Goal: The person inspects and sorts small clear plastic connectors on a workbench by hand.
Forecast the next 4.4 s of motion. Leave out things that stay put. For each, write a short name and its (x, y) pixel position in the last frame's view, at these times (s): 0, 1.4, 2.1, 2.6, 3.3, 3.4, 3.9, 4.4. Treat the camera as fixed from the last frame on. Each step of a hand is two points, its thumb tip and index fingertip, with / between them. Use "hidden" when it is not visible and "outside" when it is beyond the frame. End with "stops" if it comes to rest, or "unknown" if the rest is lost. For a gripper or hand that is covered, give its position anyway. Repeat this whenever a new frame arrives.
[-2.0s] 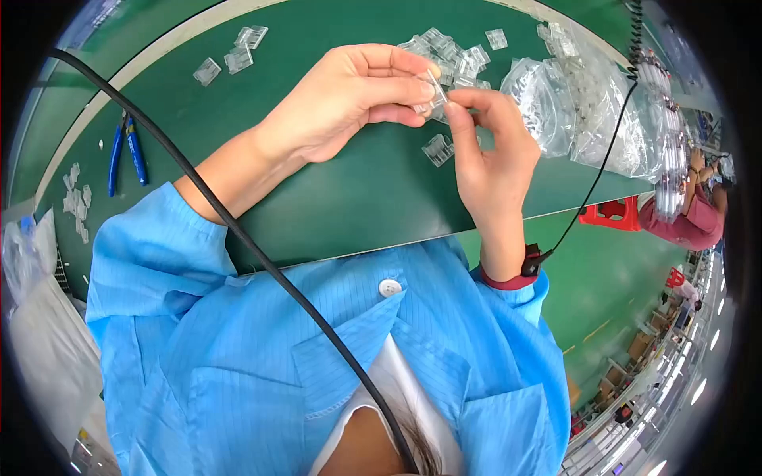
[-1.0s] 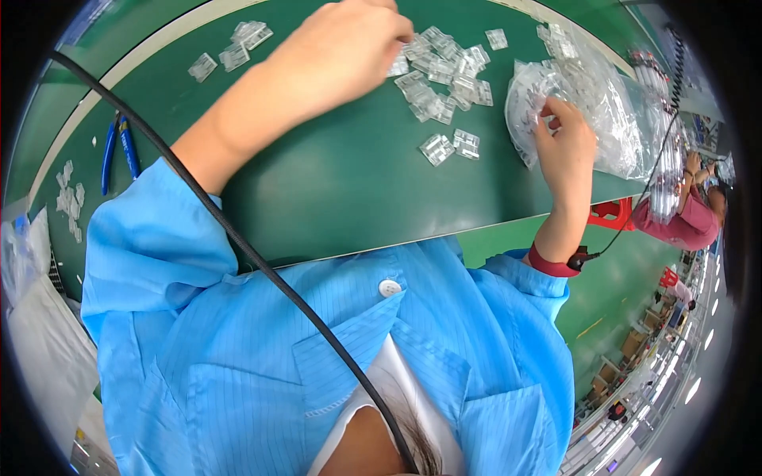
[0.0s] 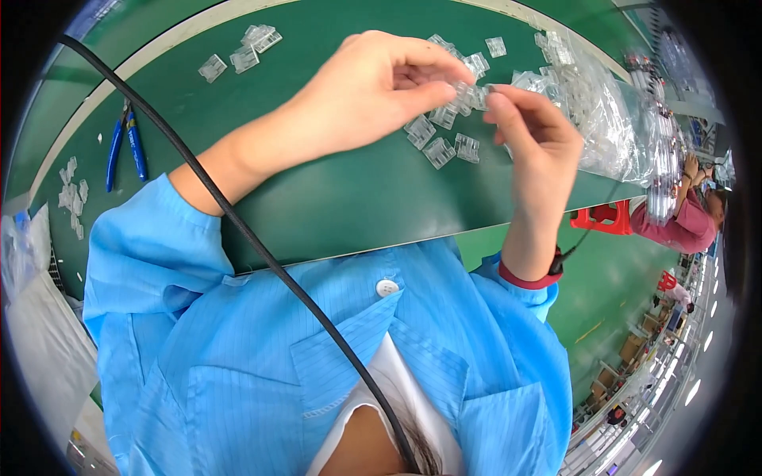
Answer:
clear plastic connector: (458, 92) (433, 84) (435, 87) (259, 31) (276, 43) stops
clear plastic connector: (391, 55) (391, 55) (391, 55) (391, 55) (383, 64) (411, 73) (452, 96) (443, 105)
thin metal pin: (487, 87) (449, 94) (444, 83) hidden hidden hidden hidden hidden
thin metal pin: hidden hidden hidden hidden hidden hidden (544, 93) (449, 89)
left hand: (446, 93)/(464, 79) (436, 77)/(444, 71) (436, 83)/(455, 66) (259, 24)/(273, 10) (366, 63)/(390, 53) (401, 75)/(430, 56) (433, 96)/(443, 88) (428, 103)/(443, 83)
right hand: (492, 100)/(492, 94) (453, 111)/(460, 108) (491, 104)/(497, 92) (533, 120)/(537, 113) (541, 126)/(545, 118) (546, 120)/(549, 114) (551, 104)/(555, 97) (450, 101)/(450, 87)

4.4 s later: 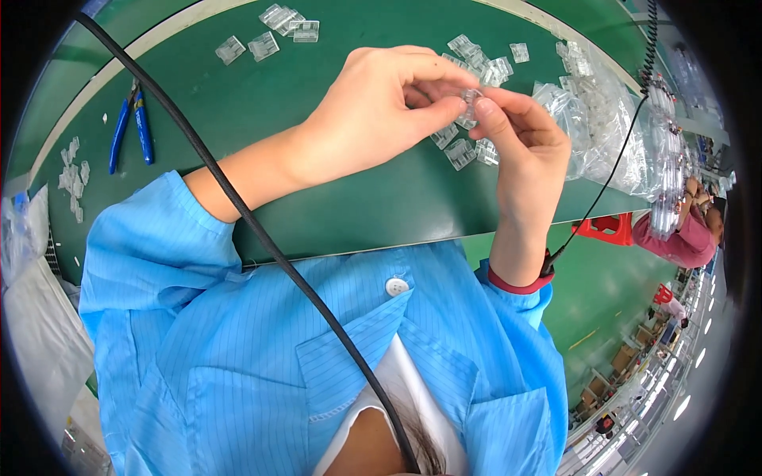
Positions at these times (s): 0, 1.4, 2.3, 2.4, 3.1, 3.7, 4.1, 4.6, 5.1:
clear plastic connector: (468, 107) (449, 82) (283, 17) (285, 18) (293, 21) stops
clear plastic connector: hidden hidden (456, 65) (456, 65) (447, 62) (311, 21) stops
clear plastic connector: (447, 92) (447, 92) (447, 92) (447, 92) (447, 92) (447, 92) (439, 79) (429, 63) (439, 83)
thin metal pin: hidden hidden hidden hidden (568, 126) (485, 95) (484, 101) (476, 76) (462, 75)
left hand: (457, 104)/(473, 86) (448, 74)/(464, 64) (304, 14)/(313, 3) (299, 14)/(309, 3) (434, 60)/(436, 59) (435, 73)/(452, 72) (417, 102)/(435, 90) (406, 62)/(439, 53) (445, 60)/(457, 68)
right hand: (479, 105)/(478, 91) (469, 114)/(477, 108) (559, 132)/(563, 126) (560, 131)/(563, 126) (573, 134)/(574, 123) (486, 104)/(486, 94) (486, 110)/(487, 100) (478, 86)/(476, 78) (461, 84)/(467, 79)

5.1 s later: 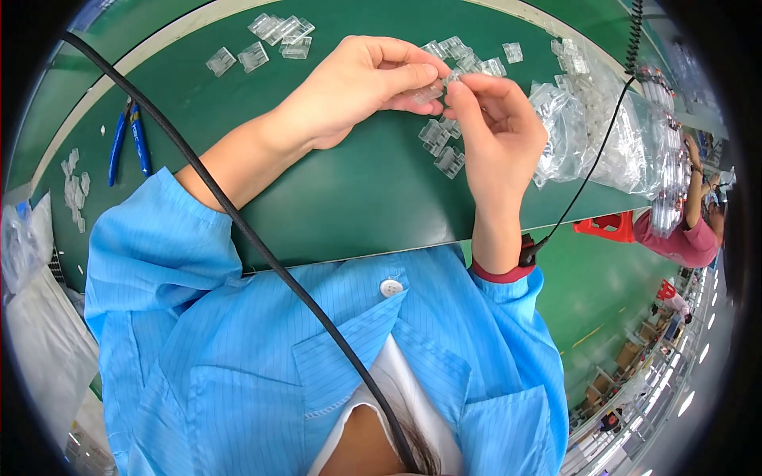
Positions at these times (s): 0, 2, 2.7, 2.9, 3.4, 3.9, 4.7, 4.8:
clear plastic connector: (425, 90) (442, 91) (438, 91) (439, 89) (425, 74) (379, 49) (313, 22) (313, 22)
clear plastic connector: hidden hidden hidden hidden hidden (428, 57) (443, 83) (456, 88)
thin metal pin: (451, 80) (457, 93) (453, 94) (455, 94) (437, 70) hidden hidden hidden
left hand: (433, 65)/(447, 72) (442, 83)/(453, 76) (442, 86)/(447, 76) (442, 85)/(450, 75) (429, 73)/(437, 59) (366, 29)/(379, 17) (446, 90)/(458, 79) (446, 92)/(459, 82)
right hand: (450, 88)/(457, 83) (459, 111)/(465, 105) (459, 121)/(463, 115) (460, 117)/(466, 109) (559, 128)/(561, 120) (555, 128)/(557, 123) (466, 100)/(464, 87) (470, 100)/(471, 88)

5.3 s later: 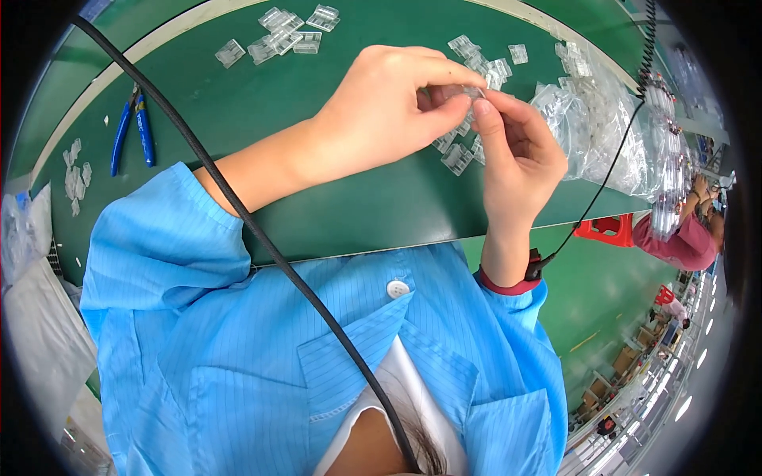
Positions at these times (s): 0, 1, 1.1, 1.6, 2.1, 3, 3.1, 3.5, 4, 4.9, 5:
clear plastic connector: (469, 95) (464, 96) (463, 90) (460, 86) (298, 17) (313, 18) stops
clear plastic connector: (466, 80) (466, 80) (466, 80) (466, 80) (466, 80) (453, 90) (458, 89) (456, 81) (468, 97) (460, 90) (463, 85)
thin metal pin: hidden hidden hidden hidden hidden hidden hidden (508, 82) (478, 89) (467, 95) (477, 99)
left hand: (455, 99)/(479, 86) (458, 90)/(472, 79) (460, 84)/(474, 74) (457, 77)/(475, 73) (324, 12)/(333, 1) (440, 84)/(465, 81) (443, 84)/(458, 79) (461, 91)/(466, 78) (460, 97)/(473, 82) (461, 82)/(474, 73) (468, 77)/(480, 71)
right hand: (477, 107)/(482, 94) (475, 120)/(480, 113) (478, 121)/(482, 115) (474, 105)/(482, 91) (558, 137)/(562, 132) (563, 134)/(564, 123) (563, 134)/(563, 120) (509, 94)/(518, 78) (483, 97)/(498, 83) (472, 116)/(482, 107) (477, 118)/(488, 111)

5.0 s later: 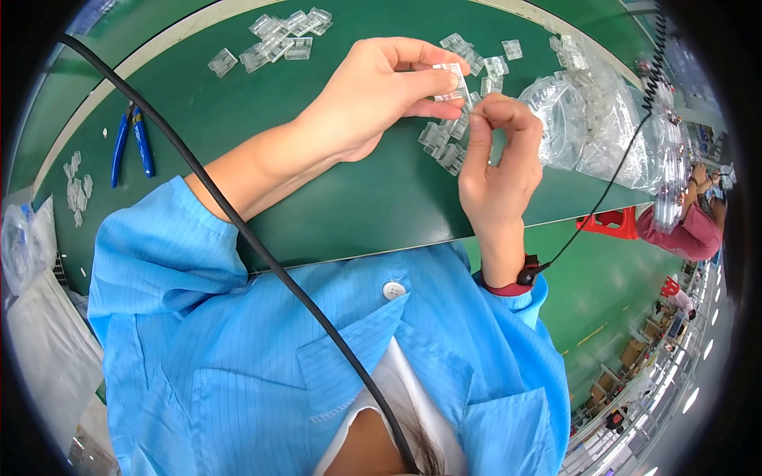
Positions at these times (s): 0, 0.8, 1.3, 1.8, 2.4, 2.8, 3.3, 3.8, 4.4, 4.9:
clear plastic connector: (449, 82) (451, 86) (369, 29) (349, 28) (324, 28) stops
clear plastic connector: (455, 45) (455, 45) (455, 45) (450, 42) (430, 67) (453, 82) (468, 99) (460, 93) (458, 95) (457, 83)
thin metal pin: hidden hidden hidden hidden hidden (476, 76) (481, 85) (472, 89) (470, 97) (469, 87)
left hand: (455, 73)/(468, 66) (451, 73)/(465, 72) (368, 36)/(375, 28) (444, 44)/(456, 37) (435, 64)/(455, 58) (442, 72)/(452, 64) (457, 102)/(457, 84) (457, 102)/(467, 80) (450, 99)/(463, 83) (457, 78)/(464, 70)
right hand: (468, 114)/(478, 107) (470, 100)/(484, 97) (551, 124)/(552, 119) (557, 118)/(559, 111) (559, 117)/(564, 108) (484, 88)/(492, 73) (487, 93)/(496, 80) (478, 100)/(487, 88) (471, 105)/(482, 97) (478, 104)/(491, 103)

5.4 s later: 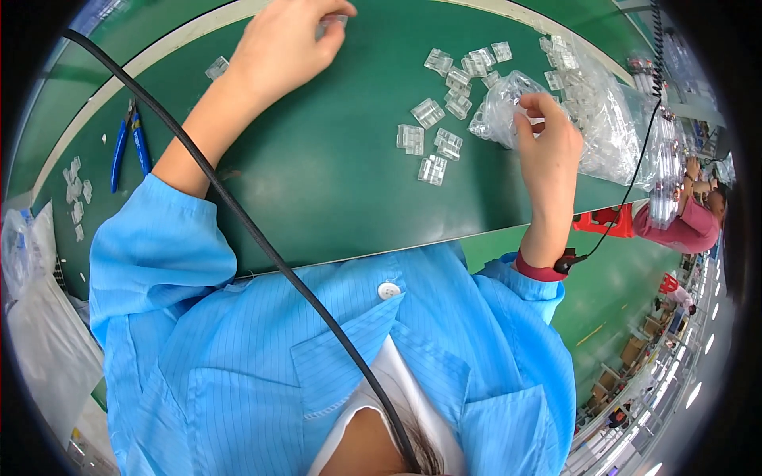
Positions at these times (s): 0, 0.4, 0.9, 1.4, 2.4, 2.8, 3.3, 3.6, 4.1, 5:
clear plastic connector: (438, 62) (437, 62) (435, 63) (443, 91) (452, 97) (447, 102) (444, 100) (444, 101) (436, 88) (436, 93)
thin metal pin: hidden hidden hidden hidden (464, 84) (455, 84) (451, 93) (451, 93) (450, 94) (443, 83)
left hand: (346, 22)/(353, 18) (450, 79)/(450, 68) (436, 65)/(435, 54) (444, 99)/(459, 87) (447, 102)/(460, 83) (441, 103)/(448, 84) (437, 104)/(445, 88) (435, 100)/(442, 87) (438, 76)/(452, 74) (436, 81)/(456, 71)
right hand: (527, 113)/(528, 105) (531, 110)/(532, 104) (537, 121)/(541, 114) (539, 119)/(538, 108) (476, 97)/(476, 80) (458, 100)/(462, 76) (453, 107)/(459, 86) (452, 108)/(460, 95) (457, 115)/(472, 112) (514, 98)/(524, 91)

